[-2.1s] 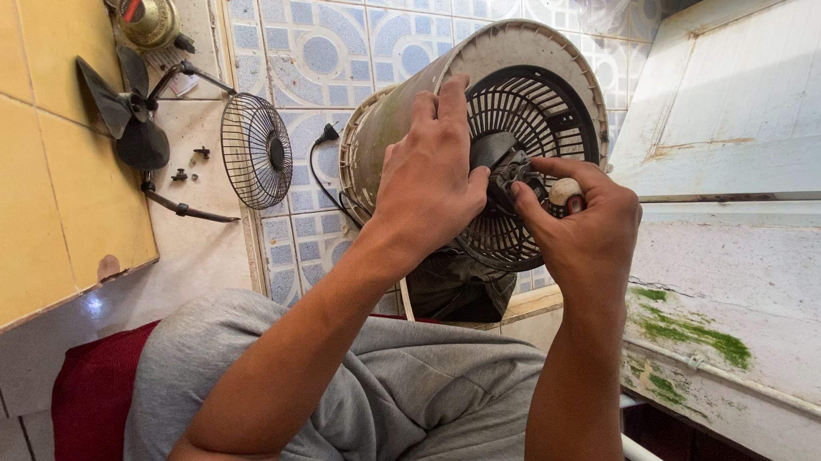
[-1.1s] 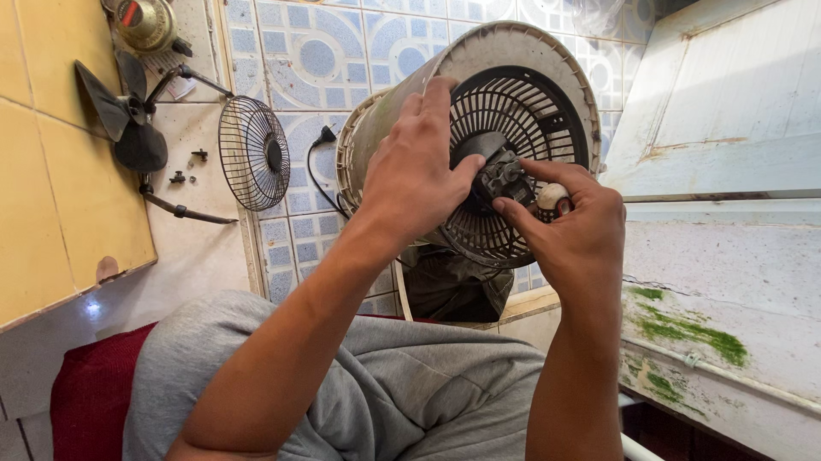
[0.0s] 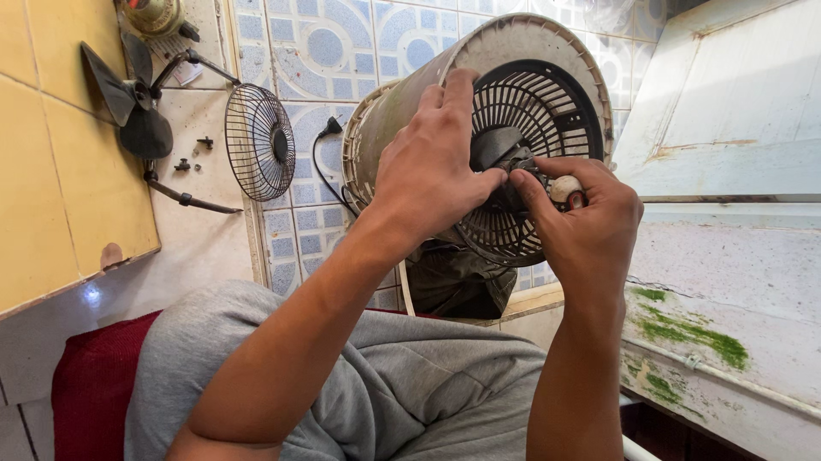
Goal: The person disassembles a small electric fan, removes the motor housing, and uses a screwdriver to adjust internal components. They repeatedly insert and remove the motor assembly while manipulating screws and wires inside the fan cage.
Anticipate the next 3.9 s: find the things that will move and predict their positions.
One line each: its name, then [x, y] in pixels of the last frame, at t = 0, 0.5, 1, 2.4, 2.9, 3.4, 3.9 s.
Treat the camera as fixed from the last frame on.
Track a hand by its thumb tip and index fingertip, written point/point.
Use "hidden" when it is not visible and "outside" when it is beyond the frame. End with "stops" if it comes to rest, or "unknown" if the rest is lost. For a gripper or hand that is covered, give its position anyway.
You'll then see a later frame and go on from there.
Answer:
black fan cage with motor: [513, 166] [517, 167] [514, 169] [523, 167] [562, 164] stops
screwdriver with American flag handle: [566, 191] [570, 195] [565, 201] [688, 286] [645, 309] [631, 216] [620, 199]
left hand: [496, 178]/[465, 79] [486, 167]/[473, 69] [492, 199]/[500, 151] [504, 189]/[510, 154] [491, 127]/[461, 157] [601, 182]/[579, 212] [518, 93]/[527, 103]
right hand: [516, 177]/[537, 160] [517, 188]/[541, 163] [516, 204]/[539, 162] [691, 207]/[686, 215] [643, 239]/[641, 255] [611, 195]/[622, 181] [605, 183]/[610, 172]

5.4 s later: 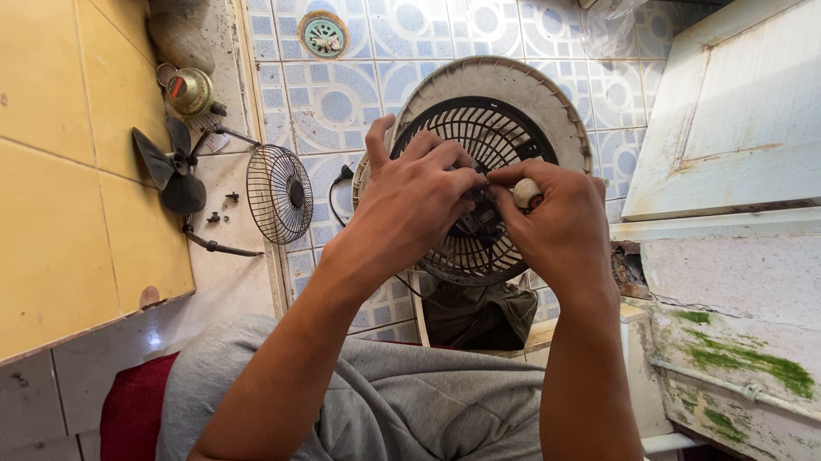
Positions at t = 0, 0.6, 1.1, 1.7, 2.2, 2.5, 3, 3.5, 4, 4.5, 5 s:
black fan cage with motor: [475, 192] [474, 188] [476, 185] [485, 178] [475, 190] [475, 192] [471, 193] [470, 192] [471, 189] [471, 189] [472, 200]
screwdriver with American flag handle: [525, 193] [683, 208] [611, 200] [634, 202] [598, 170] [591, 166] [602, 169] [736, 185] [783, 224] [798, 257] [730, 308]
left hand: [472, 200]/[475, 187] [470, 200]/[481, 171] [469, 201]/[474, 166] [490, 195]/[479, 177] [488, 199]/[477, 183] [489, 202]/[476, 185] [485, 201]/[474, 187] [485, 201]/[472, 187] [468, 184]/[463, 150] [369, 106]/[360, 100] [409, 154]/[394, 166]
right hand: [493, 189]/[492, 177] [687, 206]/[716, 188] [631, 197]/[720, 190] [652, 203]/[689, 195] [572, 164]/[637, 148] [570, 158]/[633, 144] [581, 157]/[643, 145] [760, 181]/[800, 176] outside/[808, 241] outside [795, 327]/[761, 310]

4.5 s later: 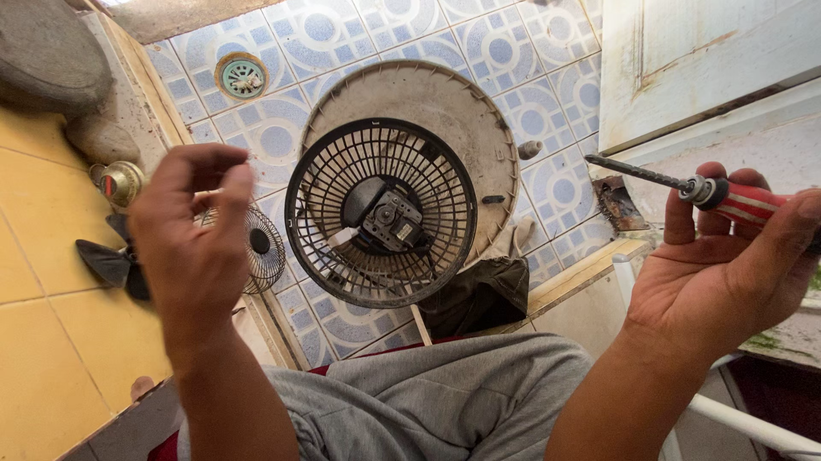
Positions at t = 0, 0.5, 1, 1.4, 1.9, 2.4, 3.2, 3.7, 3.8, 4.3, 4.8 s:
black fan cage with motor: [384, 215] [394, 220] [379, 212] [409, 217] [405, 217] [393, 229] stops
screwdriver with American flag handle: [729, 199] [687, 260] [660, 261] [637, 255] [646, 256] [666, 256] [729, 320] [633, 350] [607, 359] [522, 361] [292, 285]
left hand: [239, 172]/[240, 164] [316, 194]/[312, 206] [293, 185]/[294, 212] [331, 190]/[324, 205] [338, 181]/[326, 205] [437, 233]/[403, 185] [375, 392]/[372, 364] [614, 425]/[596, 359] [608, 416]/[584, 339] [536, 368]/[543, 350] [325, 282]/[328, 277]
right hand: [792, 221]/[779, 204] [753, 268]/[719, 255] [723, 263]/[695, 255] [699, 256]/[673, 246] [707, 261]/[677, 248] [701, 269]/[678, 252] [773, 336]/[749, 321] [666, 350]/[642, 338] [647, 360]/[619, 342] [589, 349]/[542, 325] [486, 260]/[505, 234]

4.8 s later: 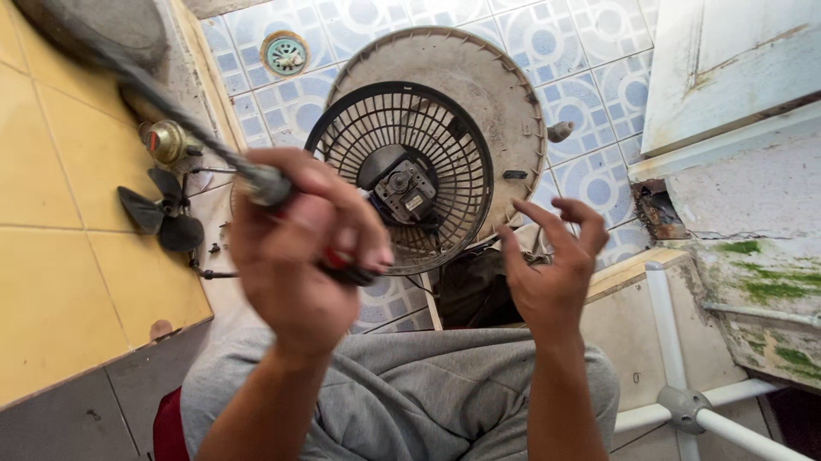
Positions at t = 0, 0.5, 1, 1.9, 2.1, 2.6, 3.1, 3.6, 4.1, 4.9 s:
screwdriver with American flag handle: [282, 199] [229, 156] [225, 125] [308, 134] [265, 123] [258, 120] [299, 133] [323, 130] [205, 111] [287, 121]
long thin metal screw: hidden hidden [510, 127] [424, 167] [420, 170] [427, 170] [545, 106] [521, 131] hidden hidden
left hand: [315, 200]/[319, 197] [249, 163]/[260, 149] [169, 117]/[236, 87] [334, 131]/[330, 112] [285, 113]/[288, 93] [269, 113]/[281, 87] [286, 125]/[324, 101] [307, 125]/[341, 89] [195, 96]/[213, 70] [297, 111]/[306, 107]
right hand: [499, 232]/[520, 205] [484, 203]/[496, 199] [515, 138]/[522, 131] [436, 186]/[426, 164] [432, 187]/[425, 169] [434, 180]/[432, 168] [556, 108]/[571, 96] [533, 138]/[544, 130] [369, 90]/[385, 81] [360, 116]/[379, 55]

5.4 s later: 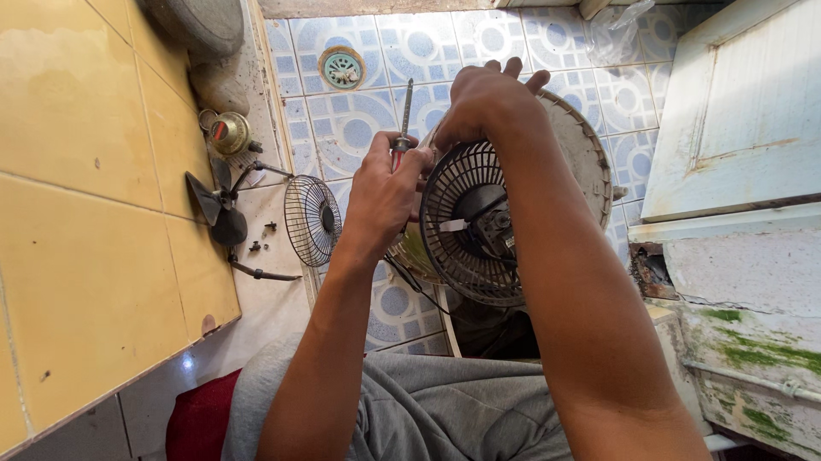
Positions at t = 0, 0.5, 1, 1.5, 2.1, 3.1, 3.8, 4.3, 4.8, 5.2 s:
screwdriver with American flag handle: [399, 156] [410, 154] [412, 155] [413, 149] [410, 149] [435, 154] [604, 243] [622, 273] [605, 275] [597, 276]
left hand: [425, 150]/[416, 146] [427, 149]/[423, 149] [430, 148]/[426, 155] [430, 148]/[427, 155] [446, 141]/[421, 130] [443, 151]/[456, 140] [556, 219]/[567, 186] [443, 181]/[447, 155] [451, 152]/[445, 141] [448, 147]/[445, 133]
right hand: [442, 153]/[471, 101] [448, 149]/[469, 117] [439, 151]/[474, 95] [444, 99]/[478, 87] [578, 160]/[585, 146] [560, 206]/[569, 178] [586, 264]/[600, 246] [577, 276]/[590, 276] [558, 274]/[571, 277] [546, 277]/[569, 277]

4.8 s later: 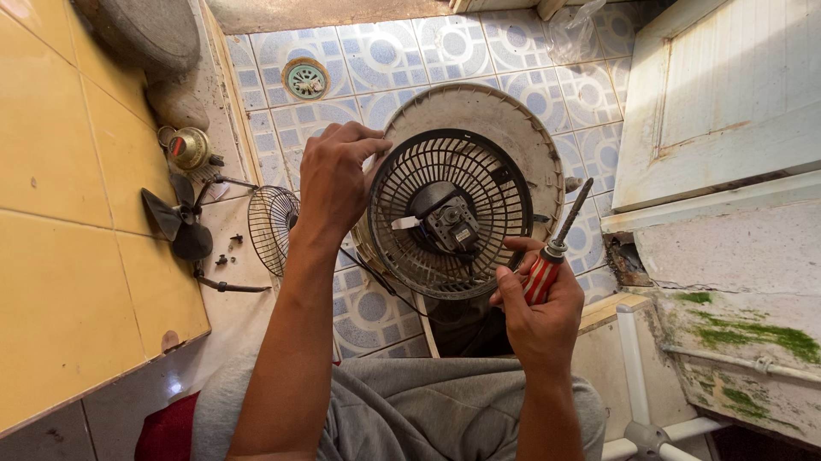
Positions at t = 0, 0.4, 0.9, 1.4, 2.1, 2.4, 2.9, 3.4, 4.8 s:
screwdriver with American flag handle: [548, 266] [540, 268] [543, 261] [564, 260] [566, 268] [563, 268] [584, 238] [550, 183] [529, 189]
left hand: [394, 155]/[389, 144] [390, 150]/[387, 136] [403, 171]/[401, 163] [440, 230]/[450, 199] [439, 234]/[444, 228] [446, 250]/[454, 207] [455, 229]/[443, 207] [455, 225]/[447, 212] [453, 226]/[442, 217]
right hand: [504, 268]/[517, 270] [493, 272]/[514, 271] [499, 263]/[517, 256] [518, 268]/[535, 263] [520, 276]/[536, 271] [531, 276]/[539, 265] [601, 247]/[631, 241] [572, 201]/[618, 177] [537, 186]/[584, 168]

